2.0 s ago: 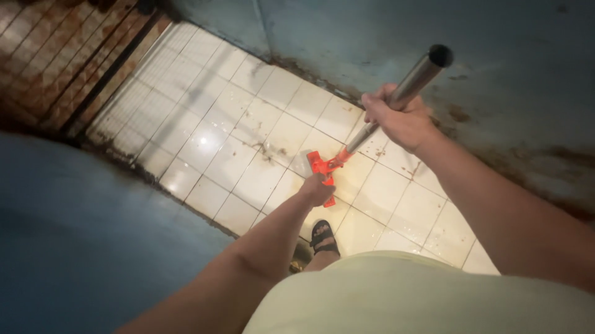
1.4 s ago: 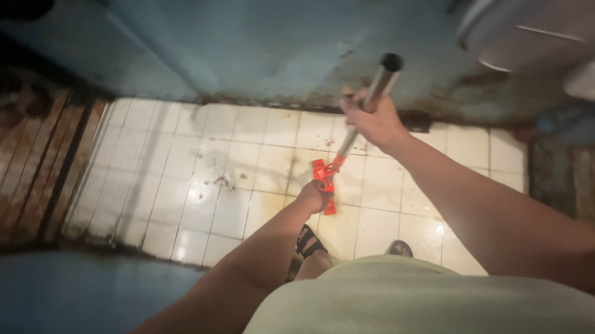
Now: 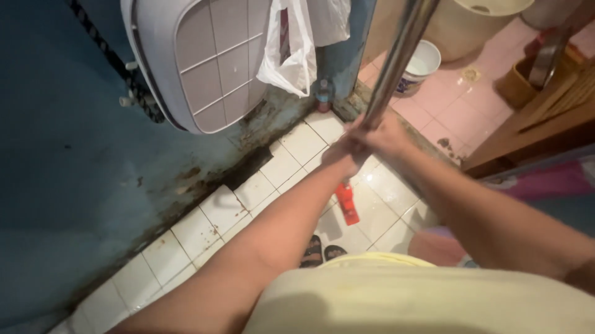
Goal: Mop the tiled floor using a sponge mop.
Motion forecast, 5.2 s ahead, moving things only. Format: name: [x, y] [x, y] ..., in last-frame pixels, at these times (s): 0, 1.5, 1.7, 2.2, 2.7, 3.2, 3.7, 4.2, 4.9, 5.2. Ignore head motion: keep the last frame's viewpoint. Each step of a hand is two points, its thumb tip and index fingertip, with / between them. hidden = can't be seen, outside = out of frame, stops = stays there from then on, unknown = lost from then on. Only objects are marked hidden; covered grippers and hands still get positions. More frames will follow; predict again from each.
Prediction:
orange sponge mop with metal handle: [361, 148] [572, 9] [560, 12] [554, 20] [532, 19] [415, 94] [305, 222] [270, 296] [270, 323] outside
left hand: [365, 143]/[355, 141] [466, 37]/[473, 46] [473, 32]/[478, 42] [482, 25]/[491, 35] [429, 63]/[433, 72] [415, 101]/[401, 95] [313, 214]/[307, 216] [294, 263]/[289, 264] [302, 287]/[296, 288] [314, 311]/[302, 306]
right hand: [345, 131]/[351, 132] outside outside outside outside [424, 56]/[436, 62] [324, 149]/[336, 150] [300, 245]/[303, 245] [336, 278]/[330, 261] [335, 299]/[334, 284]

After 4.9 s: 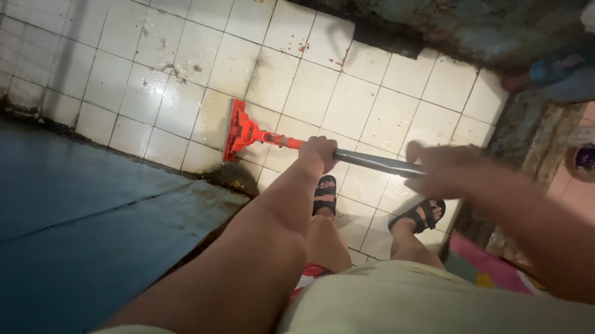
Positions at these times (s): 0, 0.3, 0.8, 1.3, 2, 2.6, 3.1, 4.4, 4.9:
orange sponge mop with metal handle: [297, 145] [285, 156] [271, 168] [283, 165] [238, 161] [253, 156] [267, 139] [342, 108] [337, 88]
left hand: [338, 158]/[332, 153] [324, 181]/[320, 168] [314, 180]/[307, 173] [329, 176]/[323, 170] [276, 174]/[275, 167] [297, 172]/[296, 162] [307, 159]/[308, 150] [375, 136]/[379, 131] [367, 124]/[369, 114]
right hand: [405, 187]/[412, 172] [373, 196]/[382, 188] [349, 195]/[360, 189] [372, 194]/[381, 191] [305, 191]/[315, 185] [326, 190]/[339, 190] [342, 177]/[353, 179] [428, 163]/[434, 162] [421, 144]/[425, 148]

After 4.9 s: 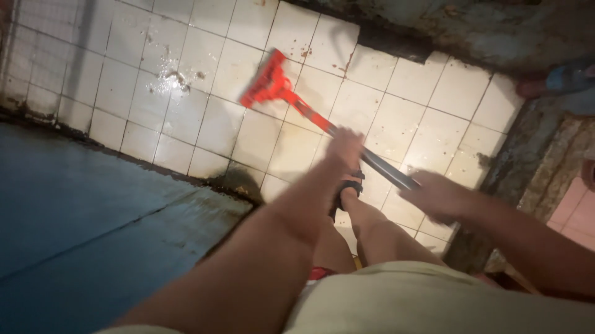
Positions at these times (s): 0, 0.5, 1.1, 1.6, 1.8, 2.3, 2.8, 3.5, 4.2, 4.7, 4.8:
orange sponge mop with metal handle: [323, 123] [293, 64] [341, 69] [369, 88] [405, 109] [409, 148] [398, 175] [422, 210] [504, 253] [534, 230] [530, 260]
left hand: [354, 156]/[357, 145] [340, 98]/[338, 81] [387, 120]/[393, 110] [408, 138]/[417, 127] [437, 176]/[449, 166] [437, 213]/[444, 212] [417, 241]/[426, 240] [413, 275]/[435, 274] [481, 298]/[500, 301] [500, 266]/[510, 259] [506, 300]/[515, 289]
right hand: [398, 191]/[405, 191] [356, 110]/[367, 114] [405, 141]/[412, 140] [430, 167]/[440, 166] [457, 201]/[464, 210] [467, 249]/[458, 248] [440, 298]/[442, 305] [434, 327]/[428, 328] outside outside outside

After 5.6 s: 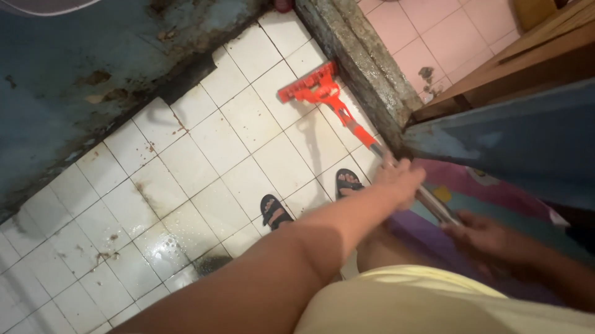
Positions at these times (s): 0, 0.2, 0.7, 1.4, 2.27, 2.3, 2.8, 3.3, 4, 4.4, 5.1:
orange sponge mop with metal handle: [366, 138] [341, 117] [321, 148] [263, 198] [163, 255] [163, 257] [151, 276] [146, 294] [160, 285] [151, 282] [145, 305]
left hand: [406, 190]/[419, 174] [379, 169]/[388, 155] [372, 195]/[378, 179] [324, 220]/[324, 202] [234, 241]/[223, 230] [235, 244]/[225, 232] [223, 257]/[213, 248] [214, 270]/[206, 263] [226, 274]/[219, 267] [215, 269]/[208, 266] [210, 275]/[205, 272]
right hand: [438, 222]/[447, 231] [403, 194]/[408, 201] [402, 221]/[408, 220] [362, 234]/[368, 226] [235, 257]/[243, 250] [239, 260]/[250, 252] [225, 272]/[231, 260] [220, 289]/[226, 277] [232, 283]/[242, 275] [231, 274]/[233, 264] [214, 297]/[213, 287]

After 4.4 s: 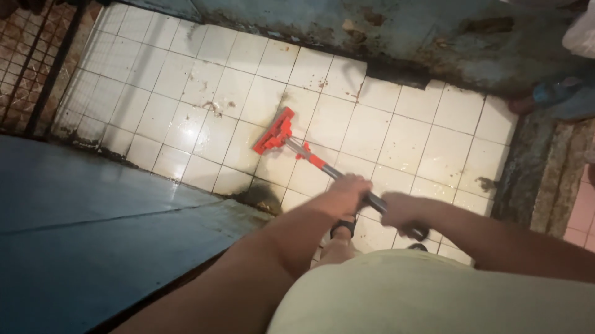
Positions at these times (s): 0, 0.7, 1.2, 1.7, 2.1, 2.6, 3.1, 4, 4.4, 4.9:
orange sponge mop with metal handle: [319, 163] [301, 171] [313, 179] [298, 152] [300, 137] [323, 141] [366, 160] [408, 127] [441, 135] [455, 148]
left hand: [370, 205]/[366, 198] [359, 205]/[355, 198] [369, 211]/[364, 209] [342, 181]/[343, 177] [341, 172]/[345, 167] [364, 180]/[368, 176] [402, 213]/[407, 209] [428, 179]/[431, 178] [452, 189]/[458, 190] [456, 203]/[464, 202]
right hand: [386, 222]/[386, 217] [376, 224]/[375, 216] [390, 236]/[389, 229] [360, 202]/[364, 199] [357, 186]/[360, 185] [382, 201]/[387, 199] [421, 239]/[425, 242] [445, 206]/[447, 212] [474, 219]/[469, 220] [478, 234]/[472, 233]

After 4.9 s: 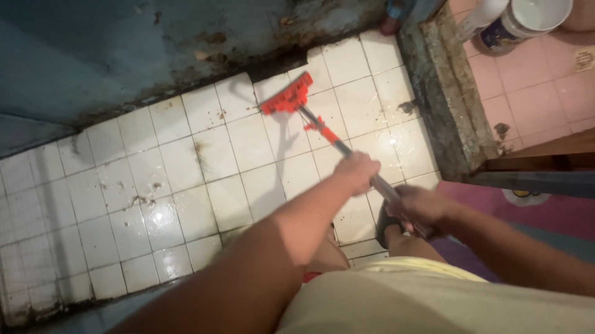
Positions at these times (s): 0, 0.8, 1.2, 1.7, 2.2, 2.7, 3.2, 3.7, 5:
orange sponge mop with metal handle: [331, 136] [342, 143] [364, 122] [400, 107] [472, 105] [492, 113] [486, 133] [581, 83] outside
left hand: [365, 179]/[371, 173] [389, 145]/[381, 135] [407, 111]/[398, 100] [448, 75]/[423, 78] [508, 73]/[491, 65] [502, 97]/[497, 88] [463, 151]/[468, 138] [486, 134]/[476, 140] outside/[560, 63]
right hand: [388, 205]/[387, 202] [382, 151]/[379, 147] [395, 76]/[404, 88] [428, 28]/[446, 28] [497, 31]/[523, 33] [519, 78]/[533, 78] [487, 131]/[487, 132] outside outside

